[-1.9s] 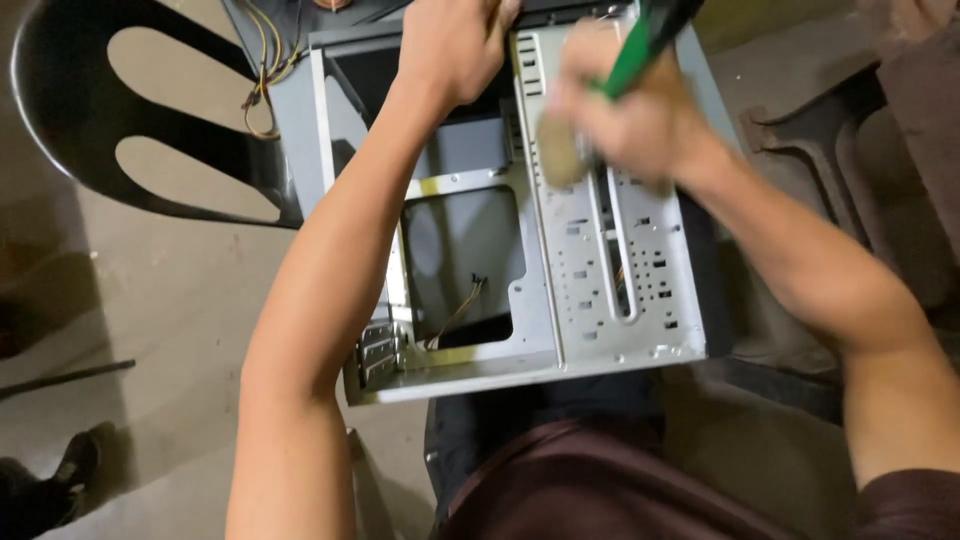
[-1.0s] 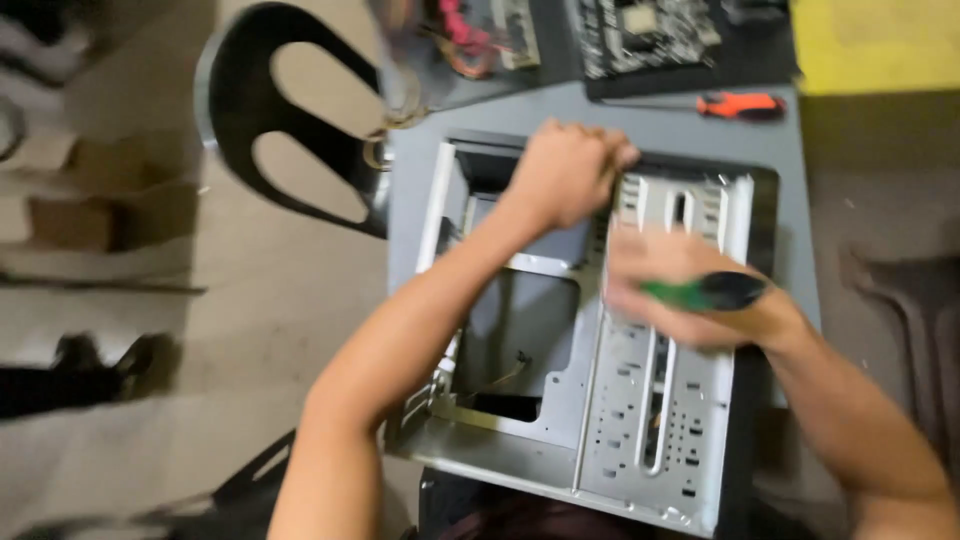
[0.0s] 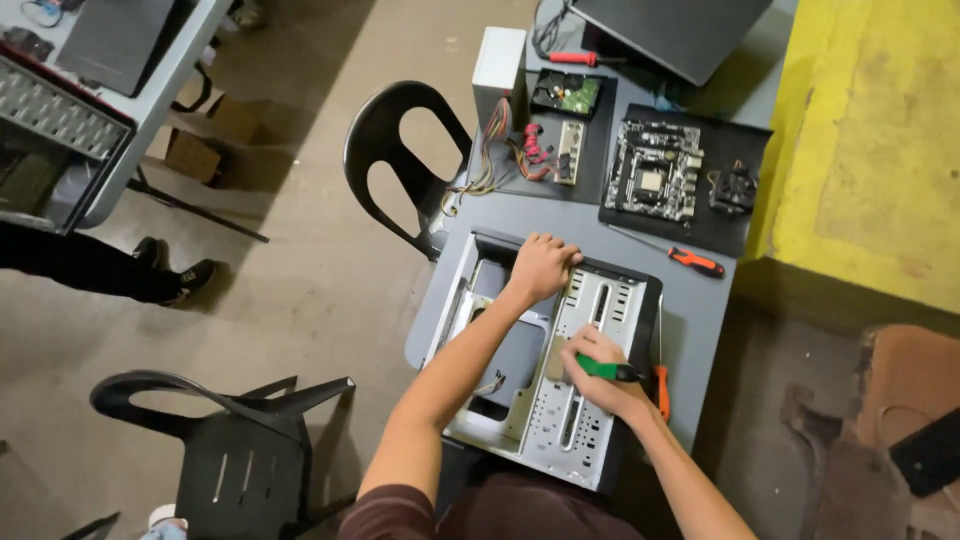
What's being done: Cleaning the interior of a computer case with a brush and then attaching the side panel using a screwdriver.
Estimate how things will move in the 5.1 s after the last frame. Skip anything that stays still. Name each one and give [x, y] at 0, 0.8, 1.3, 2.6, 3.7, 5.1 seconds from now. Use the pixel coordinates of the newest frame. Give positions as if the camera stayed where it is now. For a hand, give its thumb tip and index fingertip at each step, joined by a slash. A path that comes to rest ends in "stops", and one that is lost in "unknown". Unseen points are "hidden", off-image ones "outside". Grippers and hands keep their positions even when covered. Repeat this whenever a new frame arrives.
green-handled paintbrush: [594, 366] [617, 343] [603, 352] [609, 250] [611, 306] [614, 285]
open metal computer case: [540, 357] [553, 337] stops
left hand: [581, 256]/[573, 258] [573, 227]/[569, 228] [456, 242]/[450, 263] [464, 247]/[464, 274] stops
right hand: [559, 351]/[562, 360] [582, 329]/[585, 336] [571, 352]/[577, 354] [583, 254]/[583, 243] [579, 322]/[579, 320] [575, 298]/[585, 297]

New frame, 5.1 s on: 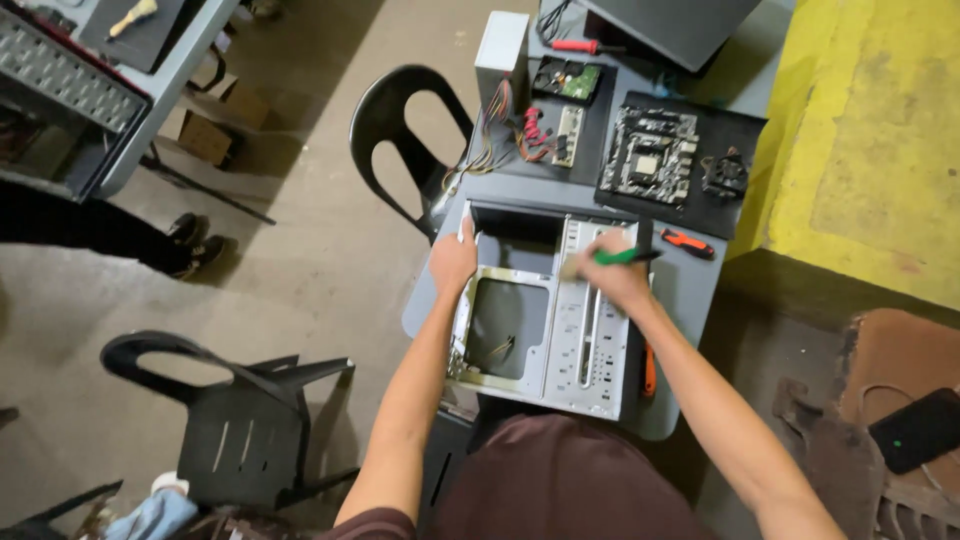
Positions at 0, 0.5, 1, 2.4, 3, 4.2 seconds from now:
green-handled paintbrush: [612, 260] [590, 299] [599, 271] [589, 322] [618, 223] [606, 288]
right hand: [574, 272]/[584, 271] [567, 308]/[575, 306] [567, 293]/[571, 295] [576, 349]/[582, 347] [588, 227]/[598, 231] [583, 297]/[585, 299]

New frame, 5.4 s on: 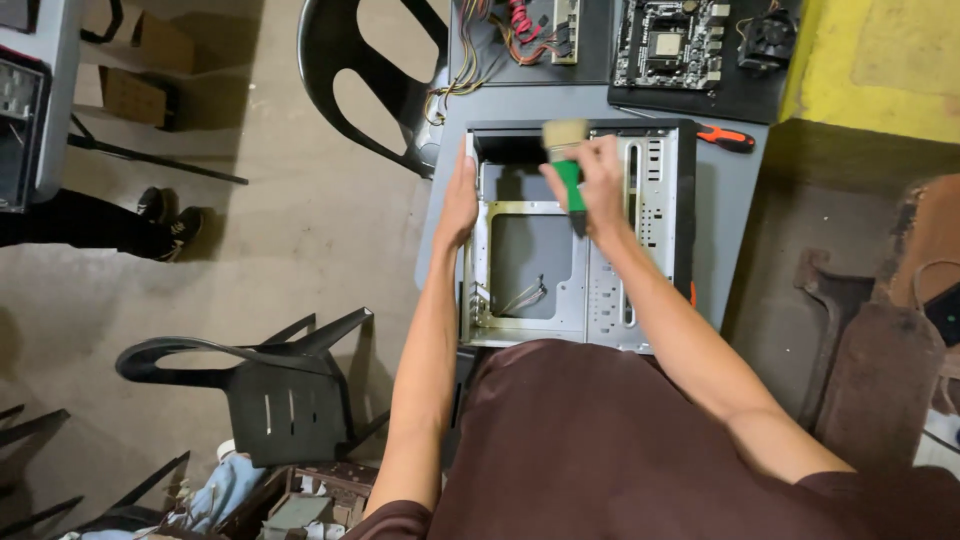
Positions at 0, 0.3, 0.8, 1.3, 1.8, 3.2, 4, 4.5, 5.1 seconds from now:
green-handled paintbrush: [569, 174] [499, 168] [526, 193] [535, 233] [515, 234] [529, 222] [533, 219] [532, 220] [530, 211]
left hand: [468, 155]/[466, 135] [462, 155]/[466, 133] [467, 146]/[468, 132] [466, 144]/[470, 139] [471, 186]/[472, 225] [469, 185]/[474, 236] [471, 177]/[479, 232] [471, 173]/[475, 231] [473, 169]/[472, 223]
right hand: [544, 165]/[565, 158] [483, 171]/[497, 157] [492, 210]/[490, 202] [503, 244]/[503, 235] [483, 233]/[496, 233] [497, 218]/[513, 219] [505, 214]/[520, 214] [500, 229]/[510, 231] [499, 216]/[508, 221]

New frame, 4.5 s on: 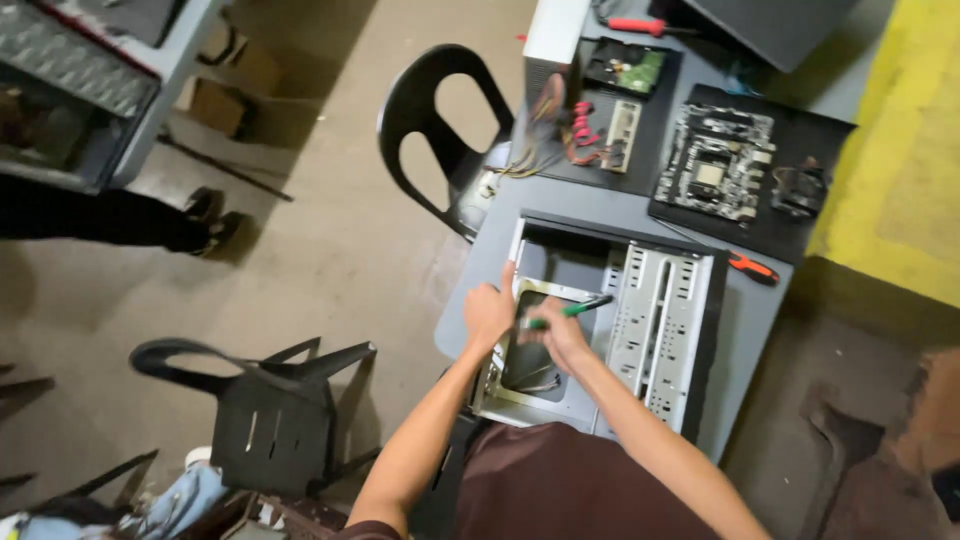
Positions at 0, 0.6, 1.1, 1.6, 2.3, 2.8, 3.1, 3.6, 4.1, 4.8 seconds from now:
green-handled paintbrush: [558, 315] [559, 309] [716, 374] [834, 375] [721, 364] [723, 362] stops
open metal computer case: [600, 333] [602, 332] [600, 329] [592, 332] [607, 327] [604, 327] [602, 326] [597, 315] [589, 306] [592, 303]
left hand: [513, 264]/[503, 313] [515, 259]/[502, 305] [526, 258]/[511, 303] [518, 259]/[506, 305] [524, 266]/[516, 252] [503, 289]/[510, 294] [496, 292]/[503, 295] [500, 269]/[509, 288] [468, 270]/[479, 266] [503, 267]/[489, 270]
right hand: [526, 316]/[535, 320] [529, 305]/[536, 312] [676, 362]/[684, 366] [783, 347]/[790, 348] [712, 352]/[725, 368] [705, 346]/[723, 341] [696, 346]/[718, 336] [683, 334]/[712, 322] [796, 335]/[741, 337] [685, 324]/[707, 314]

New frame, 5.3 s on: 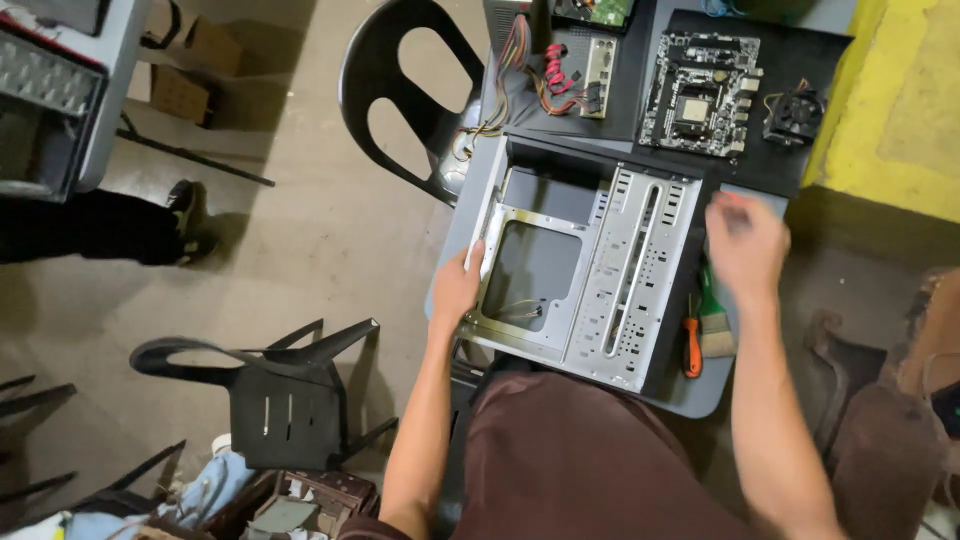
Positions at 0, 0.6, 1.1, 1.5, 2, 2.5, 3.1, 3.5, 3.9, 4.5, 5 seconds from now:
open metal computer case: [578, 262] [577, 256] [573, 250] [569, 264] [556, 254] [493, 238] [504, 236] [634, 264] [615, 248] [585, 244] [582, 257]
thin front-panel wire bundle: [521, 310] [521, 310] [521, 310] [521, 310] [521, 310] [521, 310] [521, 310] [521, 310] [521, 310] [561, 346] [600, 360]
left hand: [482, 239]/[472, 251] [478, 228]/[482, 254] [478, 226]/[476, 257] [452, 246]/[469, 254] [450, 263]/[457, 268] [379, 266]/[389, 272] [445, 257]/[449, 261] [659, 308]/[639, 298] [707, 351]/[698, 306] [642, 349]/[655, 324] [608, 327]/[600, 327]
right hand: [706, 210]/[711, 200] [582, 88]/[618, 83] [591, 84]/[622, 80] [693, 186]/[718, 178] [619, 279]/[701, 240] [584, 265]/[616, 237] [591, 253]/[599, 245] [715, 305]/[750, 272] [723, 290]/[714, 279] [685, 276]/[679, 275] [665, 329]/[667, 308]

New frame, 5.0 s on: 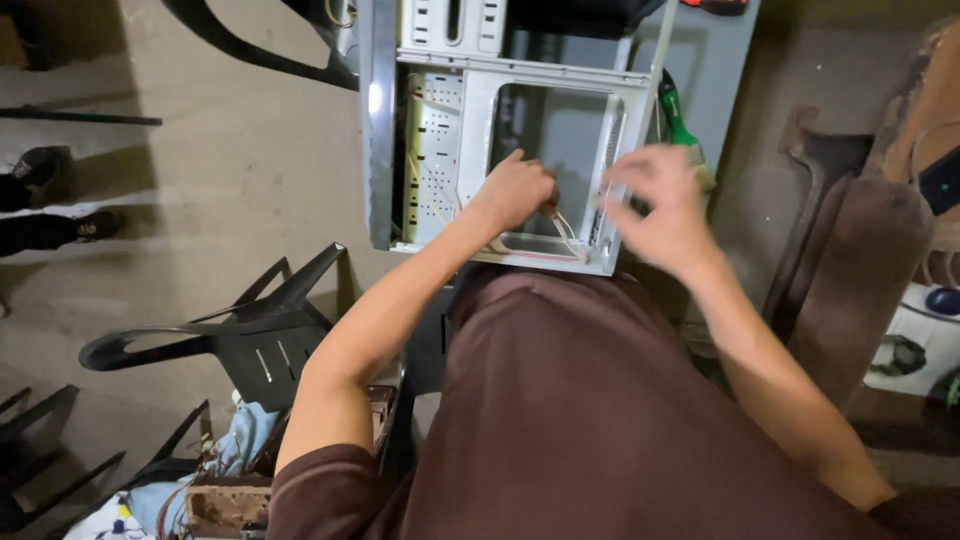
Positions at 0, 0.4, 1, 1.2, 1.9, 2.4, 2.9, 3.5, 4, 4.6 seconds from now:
thin front-panel wire bundle: [561, 233] [567, 233] [553, 236] [538, 228] [556, 220] [560, 198] stops
left hand: [554, 204]/[546, 206] [585, 211]/[577, 202] [571, 236]/[572, 225] [554, 226]/[566, 210] [554, 174]/[562, 166] [514, 147]/[522, 130] [505, 145]/[514, 136] [505, 141]/[516, 125] [498, 12]/outside [525, 24]/[544, 28]
right hand: [613, 196]/[611, 171] [576, 250]/[580, 245] [574, 258]/[580, 254] [574, 252]/[581, 235] outside outside outside outside [820, 53]/outside [854, 96]/[846, 69]

